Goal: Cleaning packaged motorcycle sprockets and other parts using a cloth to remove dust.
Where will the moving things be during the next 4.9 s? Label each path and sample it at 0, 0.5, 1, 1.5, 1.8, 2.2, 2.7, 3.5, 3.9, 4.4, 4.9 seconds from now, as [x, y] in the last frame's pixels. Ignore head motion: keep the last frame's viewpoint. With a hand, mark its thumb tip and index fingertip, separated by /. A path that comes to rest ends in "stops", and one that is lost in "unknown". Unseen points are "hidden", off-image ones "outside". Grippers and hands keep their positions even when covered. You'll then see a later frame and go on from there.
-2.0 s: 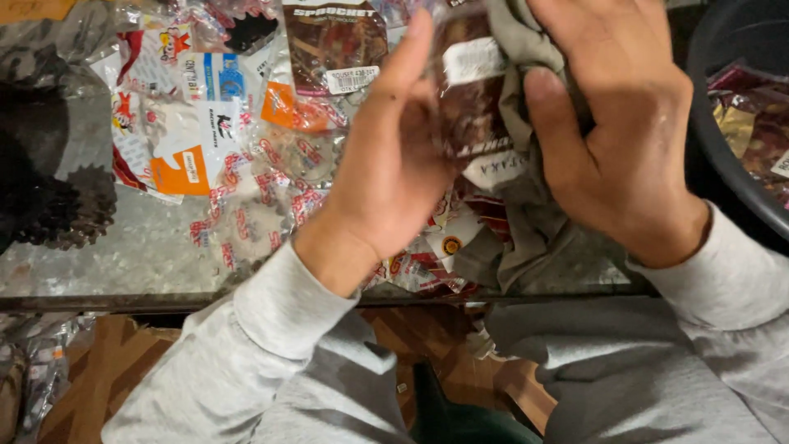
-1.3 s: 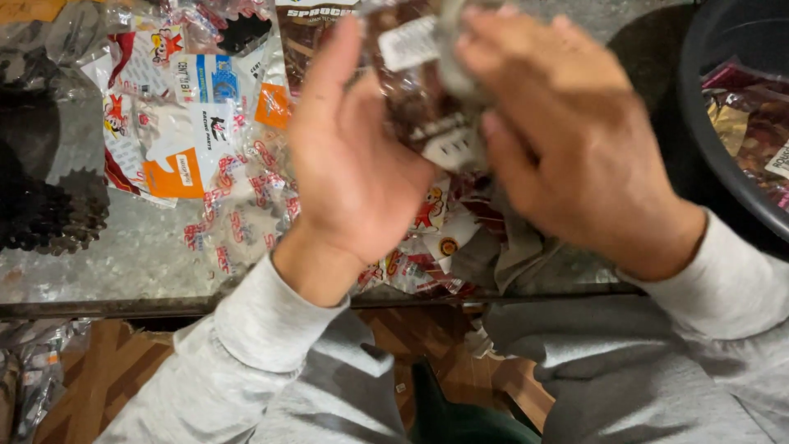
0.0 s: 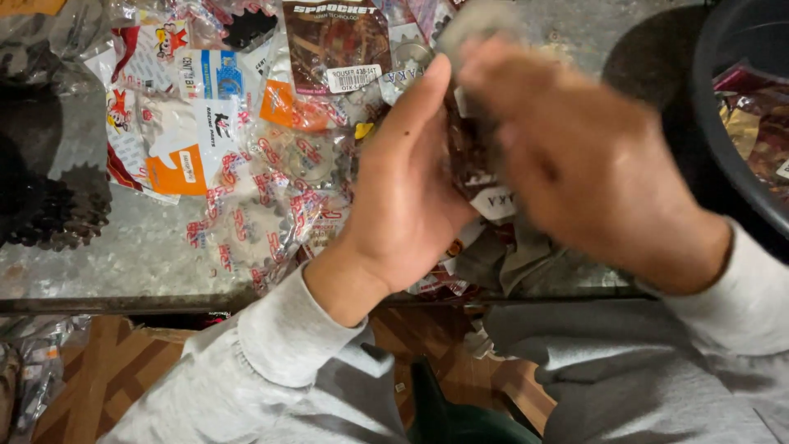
grey-green cloth: [512, 234] [450, 76] [430, 112] [528, 209] [415, 136] [430, 104] [479, 184] [505, 224] [565, 157] [584, 160] [523, 222]
brown Otaka sprocket packet: [478, 142] [495, 57] [478, 76] [441, 87] [446, 81] [460, 72] [425, 76] [453, 127] [482, 103] [521, 58] [459, 90]
left hand: [426, 73]/[502, 78] [378, 53]/[478, 54] [378, 59]/[453, 96] [405, 72]/[438, 60] [381, 62]/[418, 88] [382, 61]/[456, 55] [358, 44]/[418, 23] [438, 107]/[469, 76] [469, 141]/[481, 65] [455, 113]/[433, 28] [376, 55]/[465, 63]
right hand: [522, 134]/[474, 69] [485, 151]/[442, 105] [484, 183]/[431, 143] [548, 120]/[518, 64] [457, 219]/[416, 169] [478, 181]/[421, 135] [499, 187]/[462, 162] [518, 137]/[461, 84] [580, 76]/[552, 12] [607, 53]/outside [519, 157]/[506, 136]

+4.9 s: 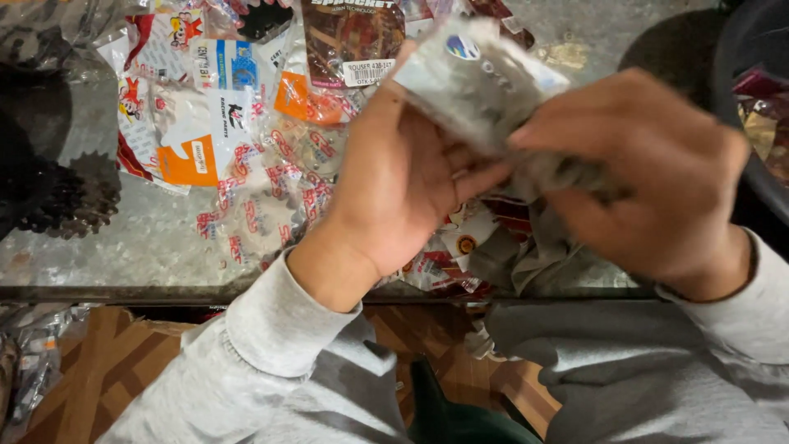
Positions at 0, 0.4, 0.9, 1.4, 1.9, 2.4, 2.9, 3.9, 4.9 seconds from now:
grey-green cloth: [542, 228] [575, 161] [492, 175] [540, 175] [524, 163] [498, 150] [528, 133] [460, 118] [520, 143]
brown Otaka sprocket packet: [483, 92] [473, 88] [534, 71] [488, 124] [477, 121] [482, 96] [478, 121] [493, 66] [439, 80]
left hand: [402, 53]/[489, 65] [390, 55]/[472, 44] [441, 68]/[521, 80] [443, 75]/[527, 77] [438, 63]/[524, 66] [432, 60]/[524, 60] [437, 58]/[542, 72] [391, 45]/[488, 70] [348, 28]/[450, 12]
right hand: [540, 162]/[530, 141] [562, 104]/[579, 45] [504, 204]/[469, 115] [534, 138]/[527, 46] [524, 168]/[504, 74] [501, 190]/[483, 88] [511, 167]/[520, 43] [496, 204]/[454, 128] [504, 169]/[509, 43]

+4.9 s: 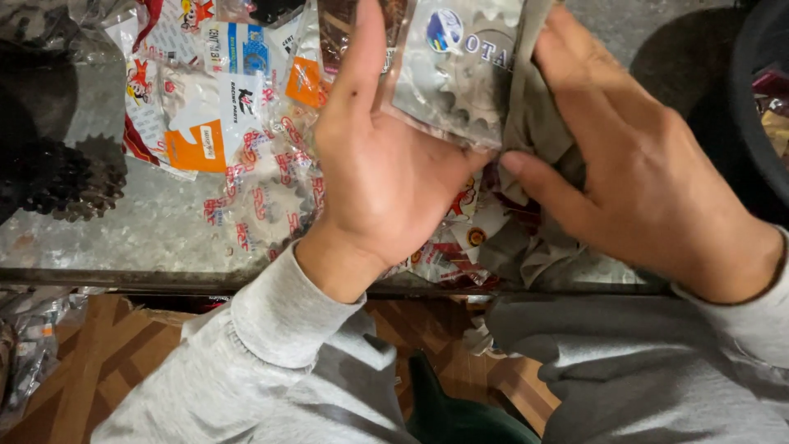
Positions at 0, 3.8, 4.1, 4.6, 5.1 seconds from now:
grey-green cloth: [536, 136] [505, 176] [524, 212] [593, 158] [588, 177]
brown Otaka sprocket packet labelled 14T: [345, 31] hidden [410, 44] [484, 92] [504, 105]
left hand: [364, 12]/outside outside outside [437, 46]/[470, 23] [490, 109]/[496, 68]
right hand: [518, 163]/[529, 31] [523, 193]/[472, 118] [529, 177]/[484, 98] [625, 65]/[603, 20] [580, 85]/[583, 62]

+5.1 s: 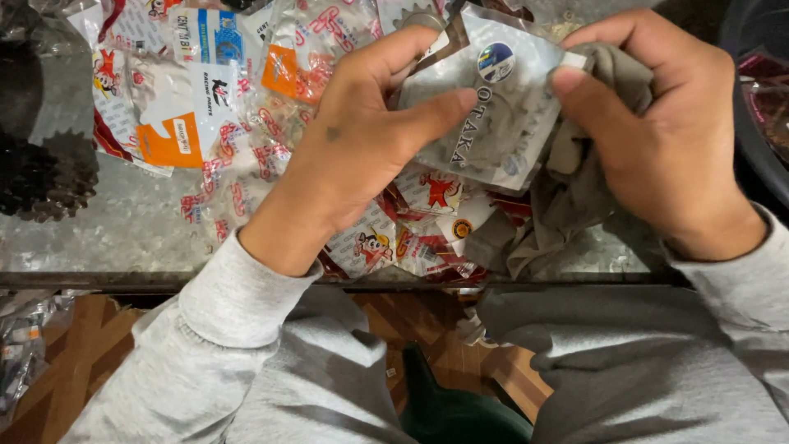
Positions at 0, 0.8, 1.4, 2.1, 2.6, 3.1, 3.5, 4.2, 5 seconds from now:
grey-green cloth: [573, 173] [577, 178] [572, 207] [572, 190] [573, 192] [565, 198] [547, 198] [542, 204] [576, 150]
brown Otaka sprocket packet labelled 14T: [487, 101] [483, 102] [510, 136] [500, 120] [495, 122] [506, 140] [470, 110] [480, 98] [502, 97]
left hand: [472, 105]/[478, 63] [423, 54]/[447, 59] [474, 98]/[487, 67] [471, 93]/[435, 92] [466, 87]/[436, 91] [498, 112]/[468, 110] [516, 117]/[496, 108] [519, 109]/[506, 46] [471, 56]/[543, 40]
right hand: [563, 81]/[566, 57] [585, 81]/[566, 63] [588, 112]/[583, 85] [576, 105]/[569, 82] [577, 103]/[570, 85] [551, 116]/[557, 78] [501, 127]/[523, 77] [525, 116]/[553, 102] [610, 52]/outside

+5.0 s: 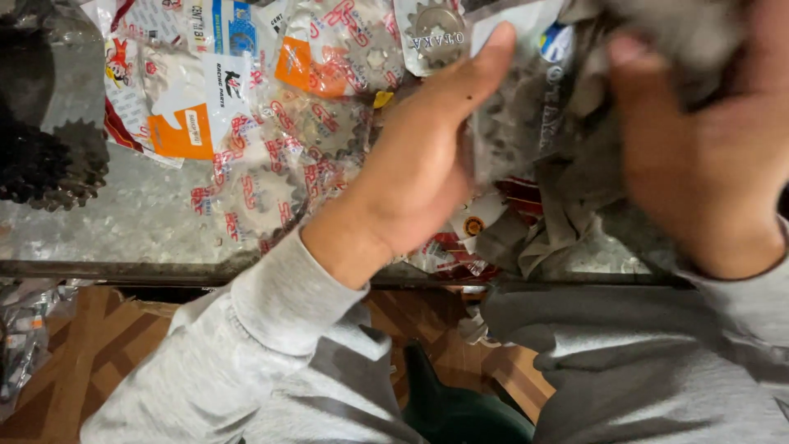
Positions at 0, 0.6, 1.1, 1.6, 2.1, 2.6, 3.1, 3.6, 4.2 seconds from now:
grey-green cloth: [592, 148] [517, 110] [475, 123] [484, 143] [546, 108] [553, 102] [471, 76] [514, 108] [517, 107]
brown Otaka sprocket packet labelled 14T: [520, 92] [471, 61] [563, 42] [594, 32] [499, 89] [490, 84] [546, 22] [458, 65] [436, 60]
left hand: [494, 50]/[562, 35] [444, 20]/outside [426, 6]/[530, 22] [458, 29]/[539, 5] [448, 24]/outside [420, 20]/[557, 16] outside/[478, 5] outside [400, 14]/outside
right hand: [629, 48]/outside [482, 157]/[540, 0] [494, 184]/[462, 98] [485, 163]/[469, 63] [532, 118]/outside [517, 127]/outside [456, 208]/[436, 133] [494, 150]/[540, 17] [504, 146]/[517, 18]

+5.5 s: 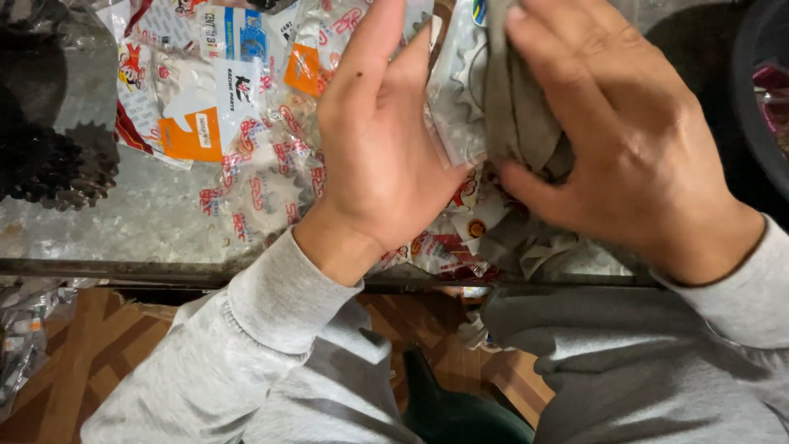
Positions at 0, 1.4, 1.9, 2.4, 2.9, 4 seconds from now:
grey-green cloth: [524, 117] [601, 158] [594, 168] [512, 114] [514, 137] [507, 136]
brown Otaka sprocket packet labelled 14T: [466, 74] [548, 83] [611, 61] [505, 48] [460, 113] [518, 45]
left hand: [391, 17]/outside [474, 59]/[505, 29] [494, 65]/[519, 23] [428, 30]/outside [452, 41]/[511, 17] [409, 21]/outside
right hand: [513, 158]/[508, 21] [644, 46]/outside [646, 49]/[684, 13] [509, 217]/[461, 151] [469, 188]/[512, 36] [523, 187]/[460, 147]

